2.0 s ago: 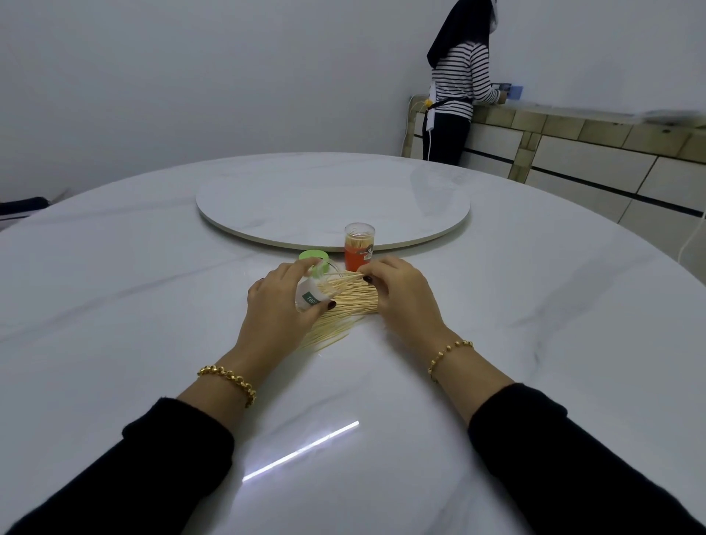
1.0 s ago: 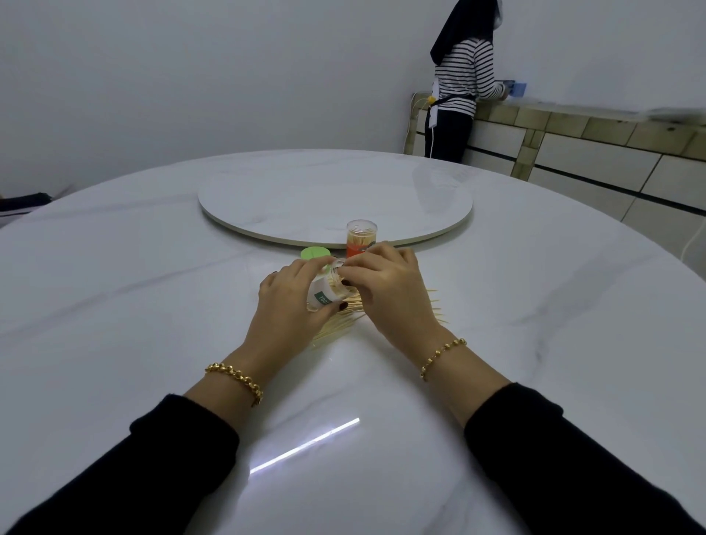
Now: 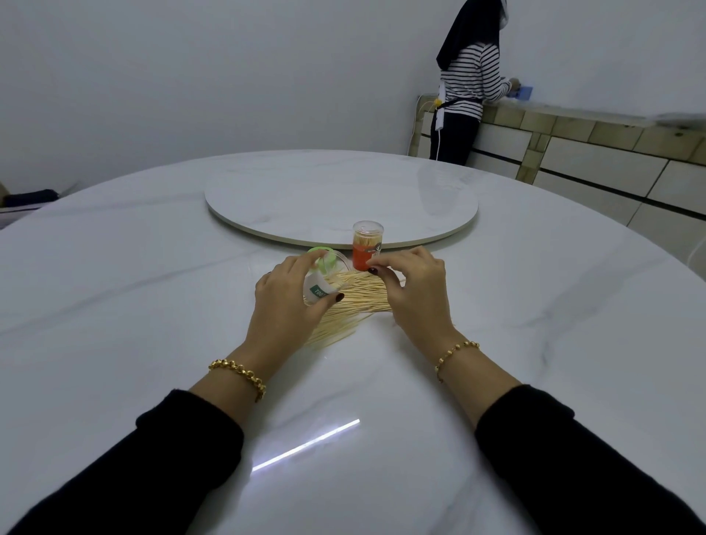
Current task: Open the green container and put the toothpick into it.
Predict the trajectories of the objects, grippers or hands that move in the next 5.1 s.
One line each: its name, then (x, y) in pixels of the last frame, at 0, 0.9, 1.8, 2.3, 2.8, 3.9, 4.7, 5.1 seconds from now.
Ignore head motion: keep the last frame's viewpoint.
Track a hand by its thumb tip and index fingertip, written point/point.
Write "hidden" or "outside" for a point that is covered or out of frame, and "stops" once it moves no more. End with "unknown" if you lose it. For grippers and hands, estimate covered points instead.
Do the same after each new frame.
clear toothpick container with green label: (325, 279) (330, 280) (335, 293) (339, 293) (337, 292) (344, 297) (333, 283) (330, 283)
small bunch of toothpicks: hidden hidden hidden (408, 303) (388, 294) (383, 217) (346, 270) (338, 272)
left hand: (341, 292)/(324, 252) (344, 296)/(332, 254) (354, 309)/(337, 264) (358, 311)/(340, 263) (355, 309)/(338, 262) (374, 311)/(351, 265) (351, 293)/(330, 257) (350, 293)/(329, 255)
right hand: (377, 265)/(368, 262) (357, 267)/(348, 285) (421, 309)/(419, 304) (405, 306)/(400, 296) (394, 294)/(390, 297) (378, 218)/(368, 218) (352, 245)/(338, 244) (346, 251)/(337, 231)

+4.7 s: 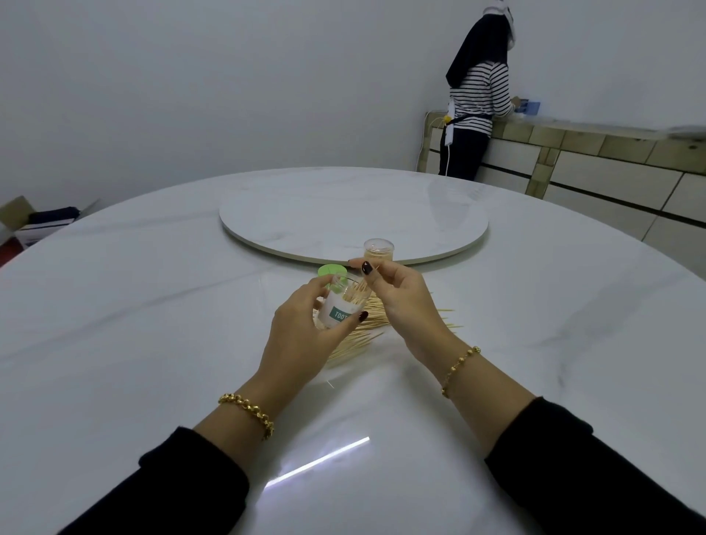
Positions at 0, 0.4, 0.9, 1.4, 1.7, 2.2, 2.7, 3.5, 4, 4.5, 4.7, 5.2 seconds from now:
clear toothpick container with green label: (344, 302) (341, 302) (297, 293) (295, 294) (300, 296) (316, 300) (308, 296) (268, 285) (281, 287) (295, 293) (299, 295) (306, 300)
small bunch of toothpicks: hidden hidden hidden hidden (350, 307) (362, 251) (334, 277) (292, 266) (306, 269) (318, 276) (324, 279) (331, 283)
left hand: (363, 312)/(342, 275) (361, 312)/(340, 274) (316, 306)/(296, 270) (314, 306)/(292, 270) (320, 307)/(297, 271) (333, 315)/(315, 274) (327, 310)/(309, 271) (288, 296)/(269, 266) (301, 300)/(282, 265) (314, 306)/(295, 268) (319, 309)/(300, 270) (322, 314)/(305, 275)
right hand: (363, 265)/(349, 263) (358, 270)/(348, 251) (361, 297)/(351, 284) (348, 304)/(343, 303) (353, 302)/(350, 301) (359, 242)/(354, 240) (353, 257)/(337, 253) (284, 320)/(313, 325) (348, 294)/(337, 294) (362, 299)/(351, 301) (376, 307)/(363, 306) (359, 296)/(341, 292)

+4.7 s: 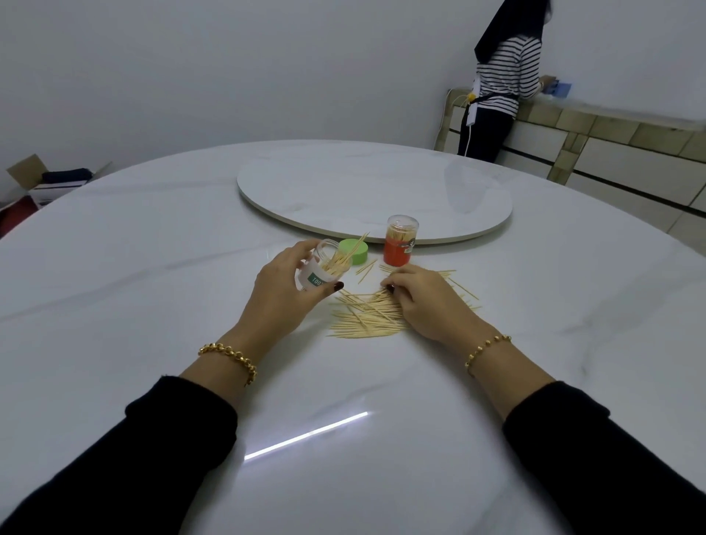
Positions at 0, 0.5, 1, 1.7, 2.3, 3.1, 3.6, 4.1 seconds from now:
clear toothpick container with green label: (322, 267) (329, 272) (327, 272) (350, 276) (352, 274) (370, 281) (370, 281) (359, 276)
small bunch of toothpicks: (349, 253) (355, 257) (356, 258) (379, 258) (381, 255) hidden hidden hidden
small bunch of toothpicks: hidden (366, 274) (373, 286) (393, 292) (428, 257) (397, 260) (392, 267) (368, 263)
left hand: (342, 282)/(324, 242) (345, 287)/(329, 247) (345, 289)/(330, 247) (368, 290)/(350, 251) (370, 286)/(350, 245) (391, 296)/(369, 255) (392, 297)/(371, 256) (383, 288)/(362, 249)
right hand: (398, 284)/(384, 282) (380, 273)/(362, 268) (382, 276)/(371, 278) (396, 291)/(389, 288) (425, 253)/(416, 254) (401, 238)/(389, 234) (414, 236)/(394, 228) (387, 260)/(367, 230)

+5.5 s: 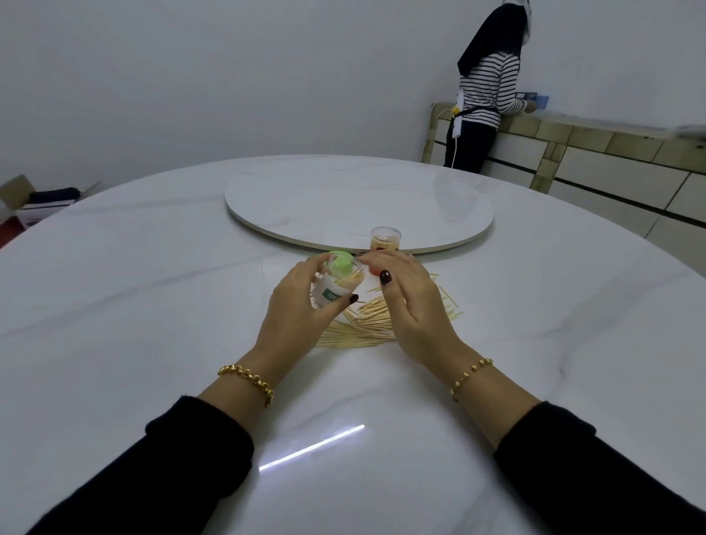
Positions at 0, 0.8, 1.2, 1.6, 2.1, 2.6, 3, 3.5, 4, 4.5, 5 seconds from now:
clear toothpick container with green label: (338, 282) (349, 288) stops
small bunch of toothpicks: hidden hidden hidden hidden hidden (419, 274) (412, 274) (402, 289) (395, 269) (404, 236) (362, 284)
left hand: (356, 294)/(336, 257) (366, 306)/(352, 262) (371, 310)/(359, 266) (368, 309)/(355, 265) (366, 311)/(354, 265) (365, 308)/(349, 266) stops
right hand: (389, 269)/(362, 256) (385, 273)/(364, 273) (384, 272)/(360, 283) (393, 266)/(369, 281) (397, 263)/(374, 279) (429, 280)/(419, 274) (422, 277)/(416, 275) (401, 288)/(395, 291) (412, 273)/(401, 272) (408, 236)/(399, 234) (378, 252)/(374, 243)

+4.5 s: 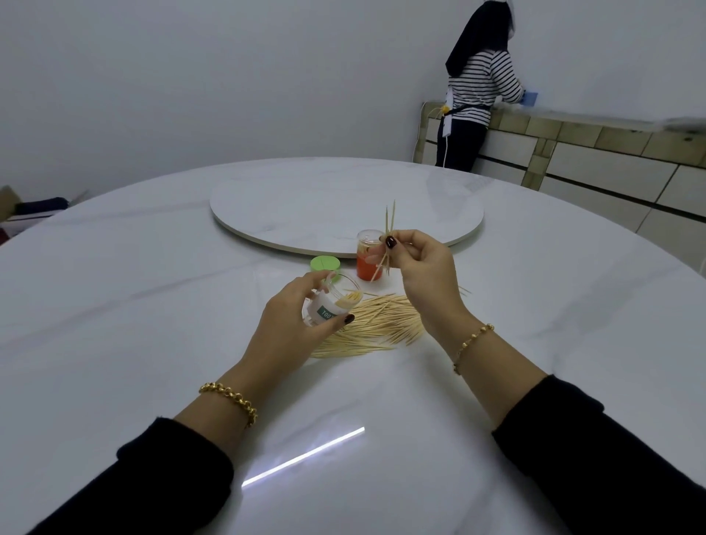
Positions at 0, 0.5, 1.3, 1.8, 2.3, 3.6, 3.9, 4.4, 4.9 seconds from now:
small bunch of toothpicks: (388, 239) (347, 290) hidden hidden hidden hidden hidden hidden hidden
small bunch of toothpicks: hidden hidden hidden hidden (416, 284) (376, 270) (389, 247) (368, 252) (361, 281)
right hand: (393, 240)/(383, 238) (362, 257)/(358, 248) (417, 257)/(406, 255) (462, 277)/(467, 268) (421, 288)/(416, 277) (390, 276)/(379, 284) (392, 252)/(380, 258) (364, 248)/(350, 253) (363, 256)/(343, 267)

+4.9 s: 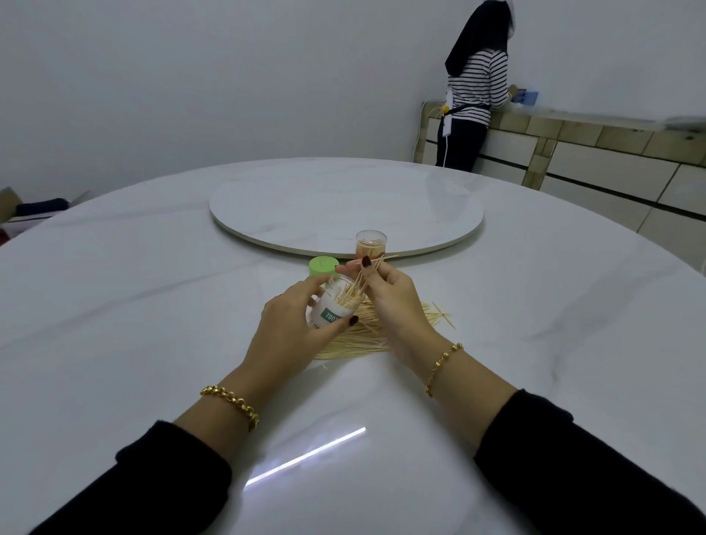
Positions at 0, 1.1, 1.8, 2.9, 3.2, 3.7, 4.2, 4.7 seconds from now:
clear toothpick container with green label: (335, 302) (325, 295) (323, 301) (321, 293) (320, 296) (319, 297) (309, 295) (284, 288)
small bunch of toothpicks: (360, 281) (337, 283) hidden hidden hidden hidden hidden hidden
left hand: (354, 316)/(336, 274) (345, 304)/(328, 271) (342, 310)/(327, 274) (340, 304)/(323, 269) (340, 308)/(323, 272) (340, 309)/(323, 272) (328, 306)/(307, 272) (302, 298)/(281, 267)
right hand: (361, 257)/(342, 268) (351, 273)/(339, 248) (338, 284)/(318, 253) (352, 275)/(337, 275) (355, 272)/(338, 276) (361, 271)/(333, 277) (364, 273)/(342, 272) (345, 293)/(342, 303)

